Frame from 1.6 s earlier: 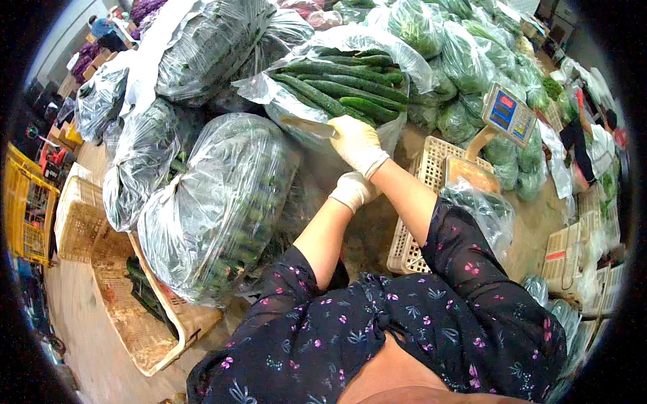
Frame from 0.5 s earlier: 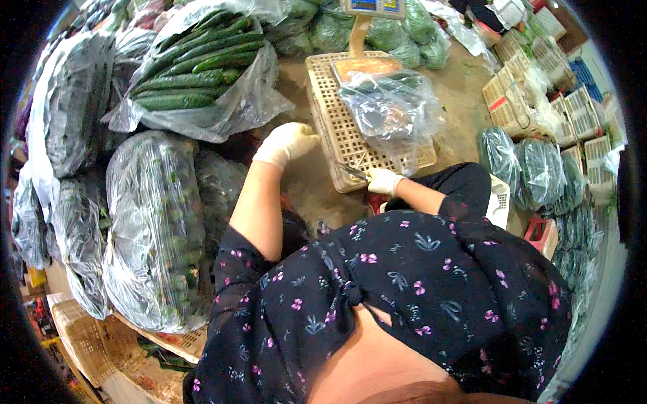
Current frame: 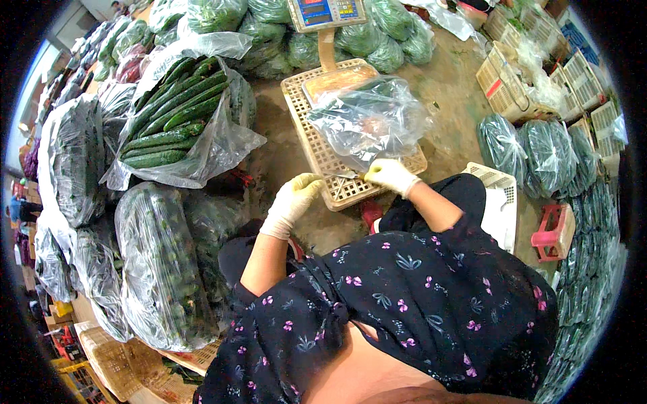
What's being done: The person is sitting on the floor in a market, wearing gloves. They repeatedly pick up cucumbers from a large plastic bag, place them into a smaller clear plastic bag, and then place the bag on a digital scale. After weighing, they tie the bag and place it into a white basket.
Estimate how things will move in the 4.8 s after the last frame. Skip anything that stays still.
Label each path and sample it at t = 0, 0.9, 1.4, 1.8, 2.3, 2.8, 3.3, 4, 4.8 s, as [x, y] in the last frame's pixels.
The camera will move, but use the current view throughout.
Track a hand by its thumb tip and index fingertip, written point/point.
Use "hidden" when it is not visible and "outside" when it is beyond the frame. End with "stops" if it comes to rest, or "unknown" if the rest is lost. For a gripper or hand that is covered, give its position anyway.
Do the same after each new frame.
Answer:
small clear plastic bag: [370, 119] [372, 119] [376, 112] [373, 107] [348, 152] [339, 132] [351, 130] [302, 97] [393, 105]
curved cucumber: [192, 112] [192, 112] [192, 112] [192, 112] [191, 114] [179, 97] [193, 118] [163, 392] [170, 378]
left hand: [319, 184]/[321, 180] [330, 123]/[338, 122] [277, 125]/[314, 94] [328, 119]/[343, 110] [330, 145]/[335, 140] [321, 131]/[331, 124] [314, 125]/[326, 121] [311, 151]/[323, 144] [326, 152]/[328, 129]
right hand: [369, 181]/[373, 177] [355, 160]/[343, 137] [416, 77]/[415, 71] [342, 73]/[343, 73] [212, 107]/[202, 103] [198, 102]/[189, 92] [193, 43]/[193, 43] [141, 345]/[136, 338] [176, 163]/[155, 123]

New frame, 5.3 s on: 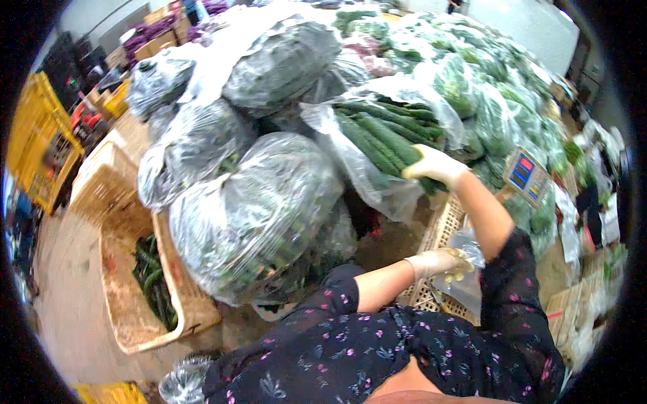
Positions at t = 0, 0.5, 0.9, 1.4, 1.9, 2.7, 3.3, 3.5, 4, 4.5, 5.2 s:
small clear plastic bag: [463, 271] [496, 297] [505, 277] [500, 261] [468, 262] [472, 258] [495, 259] [514, 256] [516, 264] [481, 249] [454, 243]
pair of cucumbers: [394, 146] [567, 251] [501, 258] [485, 244] hidden hidden hidden hidden hidden hidden hidden
pair of long cucumbers: hidden hidden [386, 153] [386, 153] [377, 147] [404, 155] [526, 283] [505, 302] [509, 261] hidden hidden
bunch of three cucumbers: hidden hidden hidden hidden hidden hidden hidden hidden hidden [397, 139] [378, 138]
left hand: [468, 265]/[468, 273] [477, 259]/[488, 246] [479, 242]/[490, 215] [484, 241]/[484, 217] [476, 255]/[481, 240] [471, 254]/[477, 237] [479, 231]/[484, 215] [483, 229]/[493, 217] [492, 269]/[505, 244] [483, 253]/[489, 232] [462, 259]/[467, 252]
right hand: [407, 176]/[405, 160] [541, 286]/[544, 235] [486, 281]/[499, 249] [498, 261]/[500, 248] [408, 173]/[411, 154] [431, 173]/[418, 184] [526, 336]/[509, 312] [507, 337]/[489, 324] [502, 258]/[498, 263] [452, 175]/[455, 151] [409, 155]/[418, 133]

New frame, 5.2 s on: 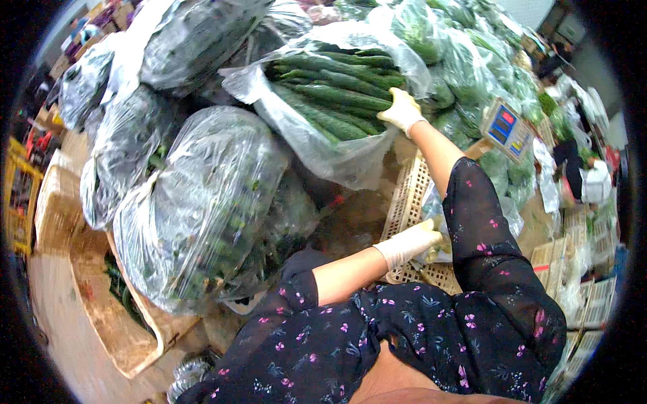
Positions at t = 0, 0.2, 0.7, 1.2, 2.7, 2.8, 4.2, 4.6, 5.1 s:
small clear plastic bag: [437, 222] [443, 246] [451, 235] [440, 223] [508, 249] [509, 249] [493, 243] [466, 238] [440, 242]
bunch of three cucumbers: [344, 96] [366, 91] [343, 72] [326, 86] [491, 277] [490, 276] [468, 237] [468, 238] hidden
left hand: [446, 243]/[451, 232] [451, 241]/[450, 236] [450, 222]/[451, 219] [444, 235]/[447, 217] [487, 225]/[495, 210] [489, 230]/[497, 214] [470, 226]/[477, 207] [451, 219]/[458, 204] [444, 228]/[454, 217]
right hand: [382, 114]/[392, 90] [396, 121]/[396, 101] [390, 85]/[386, 67] [364, 102]/[365, 87] [484, 289]/[469, 285] [488, 282]/[472, 279] [460, 230]/[462, 213] [444, 195]/[441, 186] [360, 150]/[367, 118]

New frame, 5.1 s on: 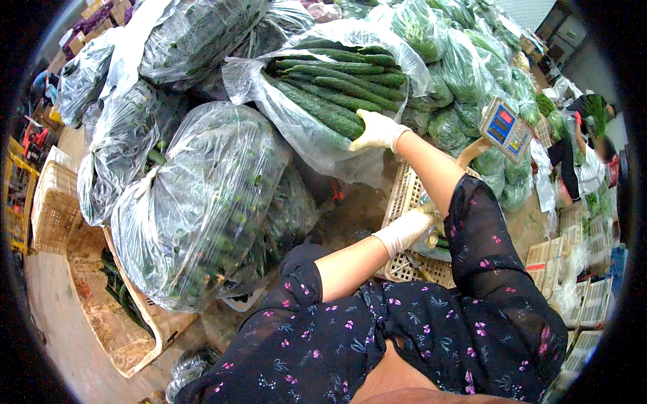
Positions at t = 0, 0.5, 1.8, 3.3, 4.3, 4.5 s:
small clear plastic bag: [437, 234] [438, 236] [505, 245] [472, 238] [432, 237] [431, 237]
long dark green cucumbers: [321, 109] [318, 107] [511, 304] hidden hidden hidden
left hand: [440, 219]/[449, 208] [441, 221]/[448, 216] [495, 229]/[496, 200] [464, 225]/[468, 225] [446, 221]/[446, 215] [445, 224]/[448, 217]
right hand: [353, 146]/[358, 114] [355, 136]/[352, 98] [519, 342]/[501, 319] [422, 165]/[409, 150] [311, 106]/[315, 123] [332, 117]/[339, 109]

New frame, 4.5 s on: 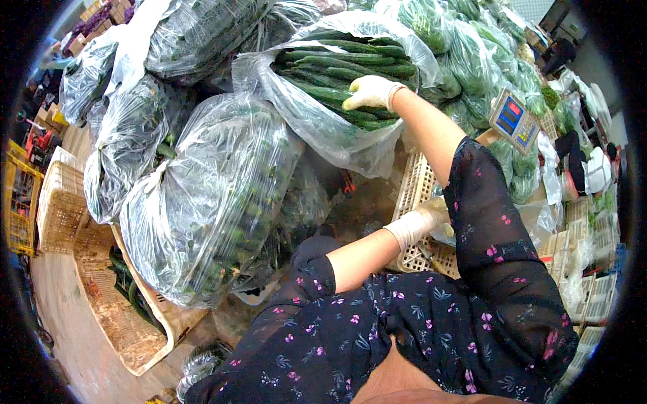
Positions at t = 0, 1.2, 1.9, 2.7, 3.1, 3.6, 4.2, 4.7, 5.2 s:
small clear plastic bag: [445, 227] [446, 225] [465, 212] [518, 222] [506, 219] [463, 221] [450, 221] [440, 229] [440, 233]
handful of cucumbers: [323, 98] [325, 104] [384, 88] [496, 214] [495, 207] hidden hidden hidden hidden
bunch of long cucumbers: hidden hidden hidden hidden hidden hidden [355, 80] [347, 77] [335, 68]
left hand: [458, 214]/[461, 208] [453, 215]/[459, 208] [463, 222]/[468, 219] [484, 187]/[495, 174] [483, 195]/[490, 181] [459, 213]/[462, 209] [446, 220]/[453, 220] [444, 233]/[449, 224] [444, 220]/[451, 209]
right hand: [346, 108]/[352, 100] [351, 138]/[349, 117] [412, 124]/[394, 117] [494, 233]/[504, 207] [507, 204]/[503, 188] [380, 122]/[378, 113] [374, 133]/[380, 123] [346, 84]/[347, 69] [319, 83]/[317, 49]

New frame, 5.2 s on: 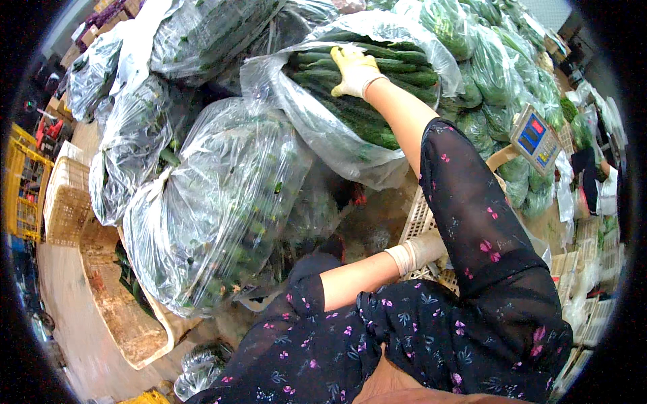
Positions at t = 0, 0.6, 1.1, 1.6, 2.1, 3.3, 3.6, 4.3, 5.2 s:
small clear plastic bag: [450, 256] [448, 263] [471, 233] [506, 262] [519, 249] [523, 260] [514, 257] [523, 257] [454, 228]
bunch of long cucumbers: [354, 73] [364, 70] [433, 43] [579, 258] [508, 244] [557, 282] [557, 282] hidden hidden
left hand: [456, 245]/[465, 232] [460, 247]/[466, 234] [463, 249]/[470, 247] [474, 224]/[483, 222] [492, 191]/[510, 200] [505, 243]/[512, 227] [494, 240]/[501, 231] [467, 263]/[473, 243] [469, 255]/[479, 242]
right hand: [336, 87]/[335, 50] [344, 78]/[340, 56] [423, 37]/[420, 12] [609, 246]/[607, 217] [485, 247]/[506, 213] [549, 264]/[556, 251] [538, 248]/[545, 232] [365, 128]/[369, 115] [362, 92]/[361, 68]

